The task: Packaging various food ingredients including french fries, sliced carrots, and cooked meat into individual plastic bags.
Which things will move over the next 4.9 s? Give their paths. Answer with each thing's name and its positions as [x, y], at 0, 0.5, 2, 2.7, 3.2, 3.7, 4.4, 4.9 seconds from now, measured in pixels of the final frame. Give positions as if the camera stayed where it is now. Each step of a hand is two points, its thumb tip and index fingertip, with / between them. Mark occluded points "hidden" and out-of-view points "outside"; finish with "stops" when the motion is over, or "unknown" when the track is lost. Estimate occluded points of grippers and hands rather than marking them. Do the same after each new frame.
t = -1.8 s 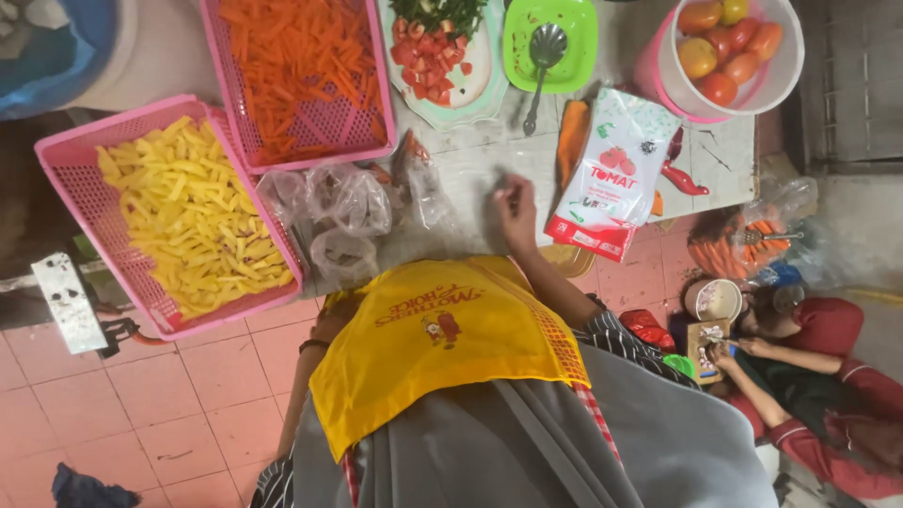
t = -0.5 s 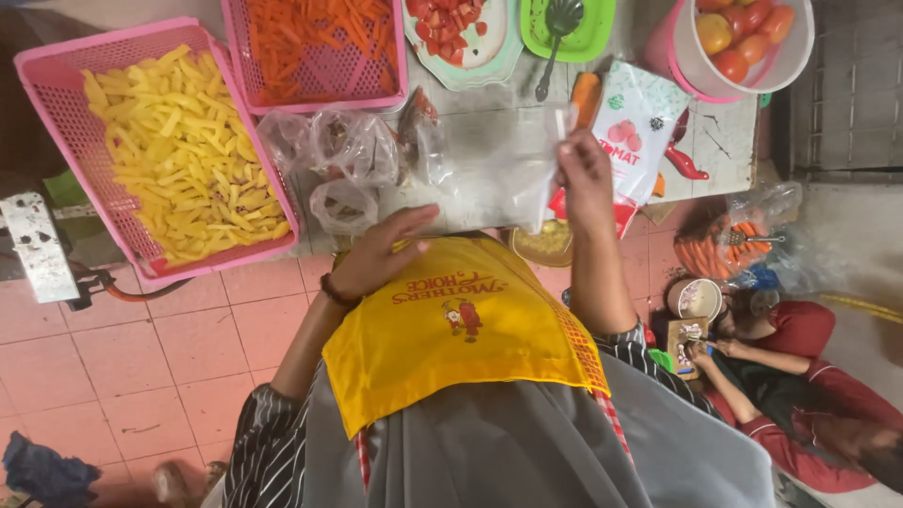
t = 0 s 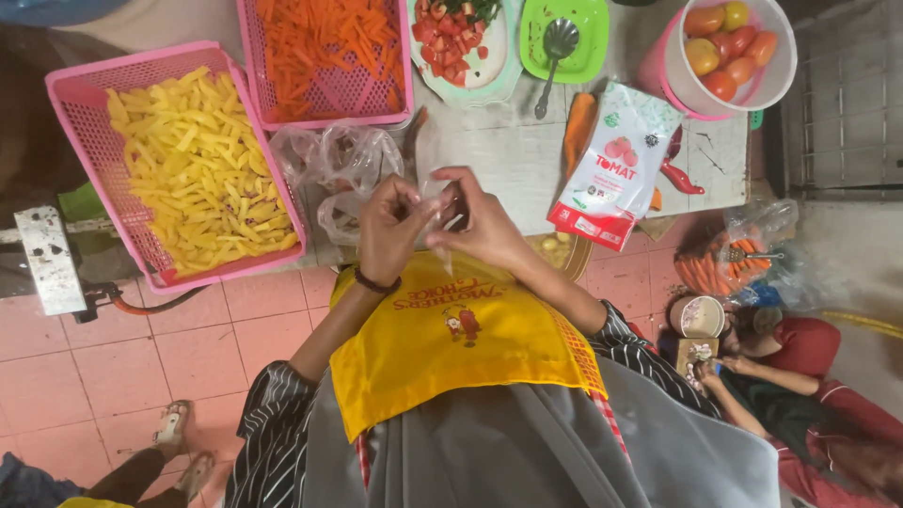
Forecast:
clear plastic bag: [437, 190] [437, 209] [415, 197] [216, 244] [227, 206] [266, 206] [122, 287] [114, 327]
filled clear plastic bag: [422, 151] [422, 151] [422, 151] [370, 182] [392, 147] [430, 164] stops
metal serving spoon: [555, 54] [555, 54] [555, 54] [555, 54] [555, 54] [556, 26] [399, 111] [278, 247]
left hand: [431, 203]/[416, 206] [413, 193]/[415, 192] [403, 194]/[398, 183] [198, 264]/[186, 236] [215, 244]/[179, 210] [240, 252]/[226, 203] [123, 325]/[69, 292] [88, 360]/[71, 328]
right hand: [442, 218]/[450, 181] [470, 195]/[459, 192] [441, 219]/[431, 201] [381, 208]/[386, 146] [416, 144]/[416, 139] [542, 67]/[570, 61] [468, 154]/[462, 136] [341, 226]/[334, 216]

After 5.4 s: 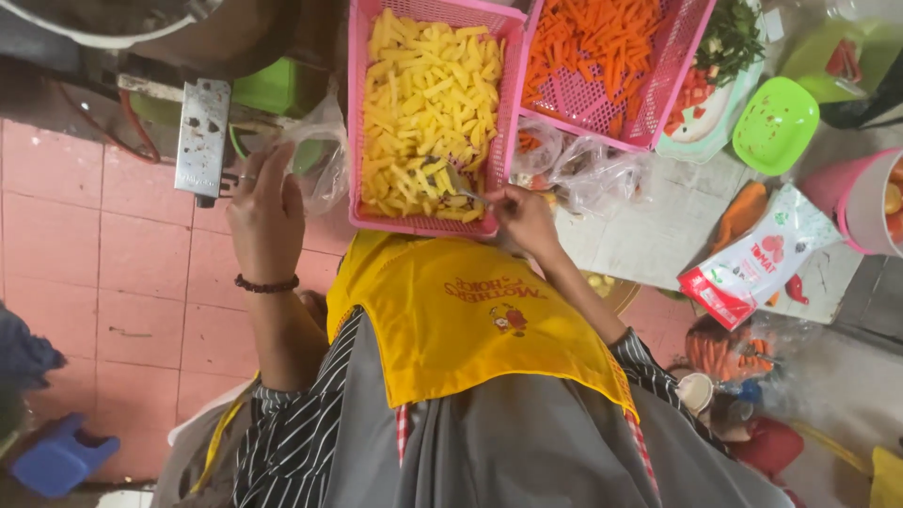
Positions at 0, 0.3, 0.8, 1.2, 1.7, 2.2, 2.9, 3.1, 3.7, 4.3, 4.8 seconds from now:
clear plastic bag: [313, 155] [380, 133] [409, 117] [419, 105] [393, 122] [463, 123] [464, 135] [398, 99] [336, 133] [330, 145] [379, 116]
metal serving spoon: [468, 190] [527, 182] [756, 207] [679, 230] [604, 252] [877, 245] hidden hidden [407, 43] [372, 79] hidden
spoonful of potato strips: hidden [458, 173] [466, 159] [437, 190] [416, 212] [503, 172] hidden hidden hidden hidden hidden
left hand: [291, 179]/[291, 145] [339, 153]/[360, 119] [390, 130]/[410, 98] [389, 117]/[409, 82] [355, 140]/[379, 102] [432, 139]/[466, 95] [437, 155]/[447, 93] [376, 133]/[371, 67] [320, 168]/[306, 113] [316, 184]/[298, 127] [361, 152]/[349, 90]
right hand: [495, 209]/[490, 200] [511, 218]/[509, 208] [512, 220]/[512, 211] [484, 232]/[481, 223] [462, 246]/[457, 236] [537, 235]/[538, 224] [545, 207]/[534, 178] [544, 174]/[532, 147] [485, 153]/[472, 144] [463, 147]/[454, 143] [492, 147]/[482, 133]

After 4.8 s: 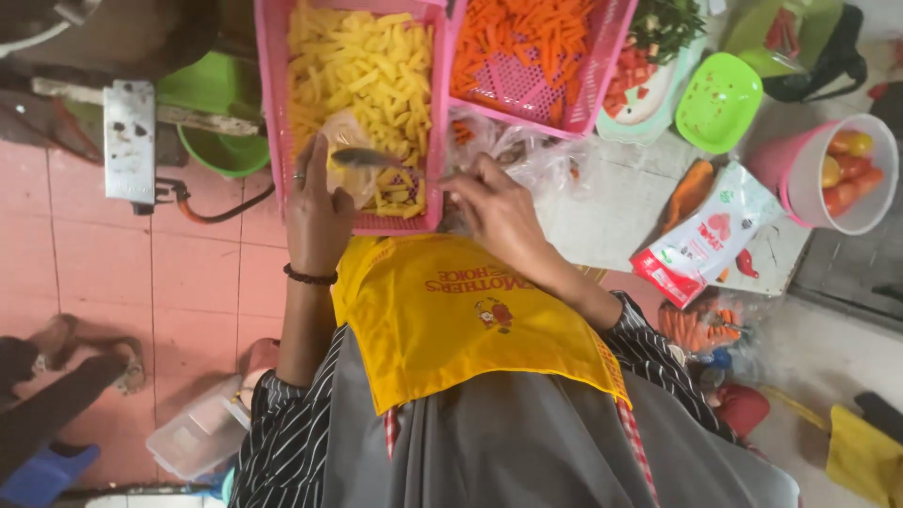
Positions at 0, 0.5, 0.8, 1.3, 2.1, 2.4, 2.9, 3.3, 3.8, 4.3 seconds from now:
clear plastic bag: [348, 158] [401, 150] [396, 158] [394, 185] [411, 175] [423, 162] [398, 163] [368, 188] [249, 247] [152, 286]
metal serving spoon: [378, 162] [537, 37] [526, 82] [523, 103] [551, 100] [552, 108] [431, 173] [377, 202] [479, 130] [485, 220]
spoonful of carrot sticks: hidden hidden hidden hidden [535, 82] [533, 90] [404, 156] [360, 189] [250, 250] [149, 293]
left hand: [331, 192]/[317, 135] [388, 176]/[373, 123] [397, 179]/[374, 133] [367, 189]/[382, 162] [381, 175]/[393, 146] [397, 167]/[406, 134] [374, 175]/[373, 134] [343, 214]/[336, 171] [237, 286]/[197, 247] [143, 317]/[96, 279]
right hand: [461, 193]/[450, 180] [558, 88]/[549, 70] [554, 118]/[541, 101] [544, 123]/[539, 114] [568, 135]/[564, 131] [569, 141]/[564, 139] [480, 202]/[472, 191] [462, 227]/[441, 208] [530, 155]/[519, 135] [303, 159]/[284, 124]

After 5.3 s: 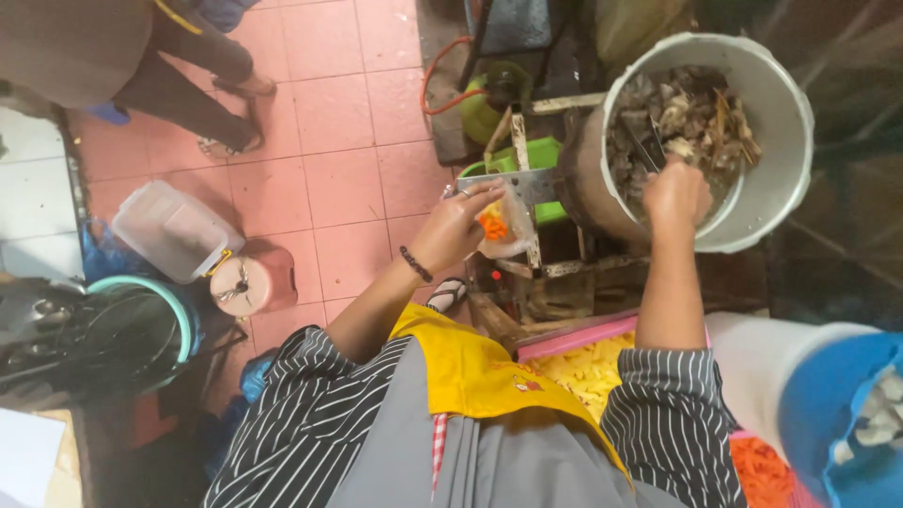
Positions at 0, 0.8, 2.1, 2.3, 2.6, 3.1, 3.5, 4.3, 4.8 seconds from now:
clear plastic bag: [501, 224] [485, 213] [492, 209] [515, 197] [529, 198] [502, 230] [527, 241] [589, 157] [580, 156]
metal tongs: [646, 148] [655, 161] [713, 164] [686, 184] [602, 230] [668, 258] [698, 217] [754, 191] [764, 189]
spoonful of carrot sticks: [492, 224] [478, 212] [495, 211] [522, 200] [529, 206] hidden hidden hidden hidden
piece of cooked meat: hidden hidden [659, 119] [647, 122] [544, 182] hidden hidden hidden hidden
left hand: [475, 224]/[501, 190] [458, 214]/[488, 181] [481, 208]/[508, 175] [500, 196]/[524, 156] [510, 200]/[541, 155] [480, 227]/[526, 199] [514, 237]/[567, 208] [583, 165]/[626, 122] [593, 153]/[622, 119]
right hand: [649, 175]/[664, 161] [675, 200]/[687, 178] [739, 203]/[744, 191] [702, 234]/[707, 222] [631, 274]/[636, 257] [698, 297]/[713, 265] [746, 207]/[744, 210] [783, 207]/[785, 198] [766, 181]/[766, 186]

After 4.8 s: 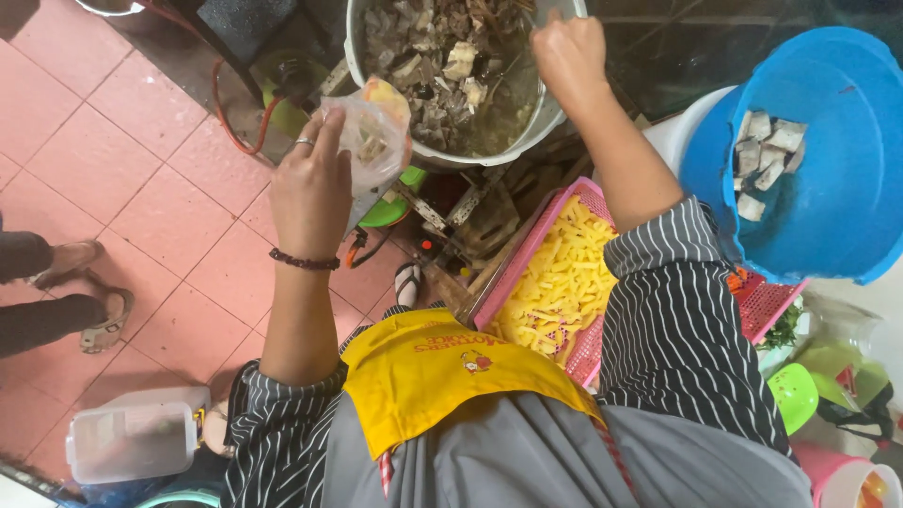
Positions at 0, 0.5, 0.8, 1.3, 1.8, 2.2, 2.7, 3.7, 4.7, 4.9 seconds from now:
clear plastic bag: [370, 137] [361, 169] [367, 158] [367, 144] [336, 190] [387, 230] [607, 311] [772, 373] stops
metal tongs: [547, 53] [551, 46] [535, 51] [456, 144] [472, 118] [400, 135] hidden hidden hidden hidden
white and red TOMAT packet: hidden hidden hidden hidden hidden hidden [775, 461] [775, 461] [726, 448] [736, 447]
piece of cooked meat: hidden [496, 41] [459, 21] [366, 137] hidden hidden hidden hidden hidden hidden
left hand: [343, 152]/[336, 107] [346, 156]/[359, 144] [337, 144]/[353, 107] [350, 130]/[341, 70] [320, 178]/[304, 120] [337, 224]/[354, 157] [554, 279]/[595, 281] [611, 376]/[642, 358] [601, 375]/[626, 352] [614, 371]/[632, 347]
right hand: [549, 41]/[552, 45] [595, 52]/[596, 44] [591, 77]/[595, 62] [519, 166]/[520, 139] [514, 138]/[509, 134] [406, 134]/[415, 111] [579, 272]/[590, 262] [732, 388]/[734, 387] [757, 436]/[756, 440] [798, 452]/[790, 460]

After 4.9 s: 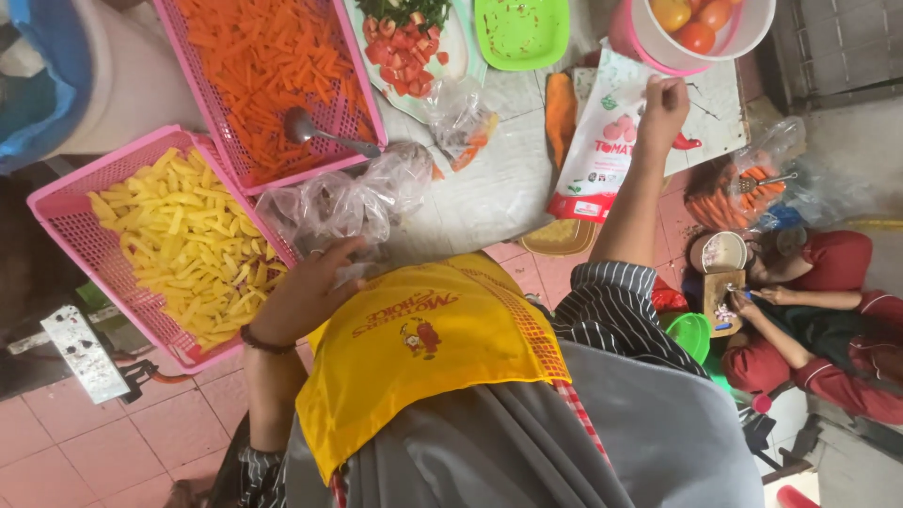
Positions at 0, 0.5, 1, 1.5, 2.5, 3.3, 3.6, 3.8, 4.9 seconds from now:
clear plastic bag: [646, 102] [422, 149] [401, 133] [319, 181] [303, 241] [149, 313] [127, 304] [151, 302] [117, 301]
metal serving spoon: [320, 134] [320, 134] [320, 134] [320, 134] [320, 134] [402, 95] [407, 60] [390, 66] [316, 129]
white and red TOMAT packet: [602, 138] [596, 167] stops
left hand: [362, 285]/[361, 240] [374, 245]/[339, 172] [403, 255]/[349, 189] [306, 213]/[284, 199] [256, 261]/[261, 252] [128, 329]/[129, 312] [140, 324]/[74, 312] [118, 322]/[102, 308] [103, 320]/[81, 296]
right hand: [654, 75]/[655, 91] [529, 124]/[517, 107] [488, 101]/[477, 97] [335, 230]/[333, 197] [343, 251]/[305, 231] [445, 112]/[449, 99] [445, 96]/[442, 71] [431, 51]/[414, 25] [382, 145]/[379, 130]

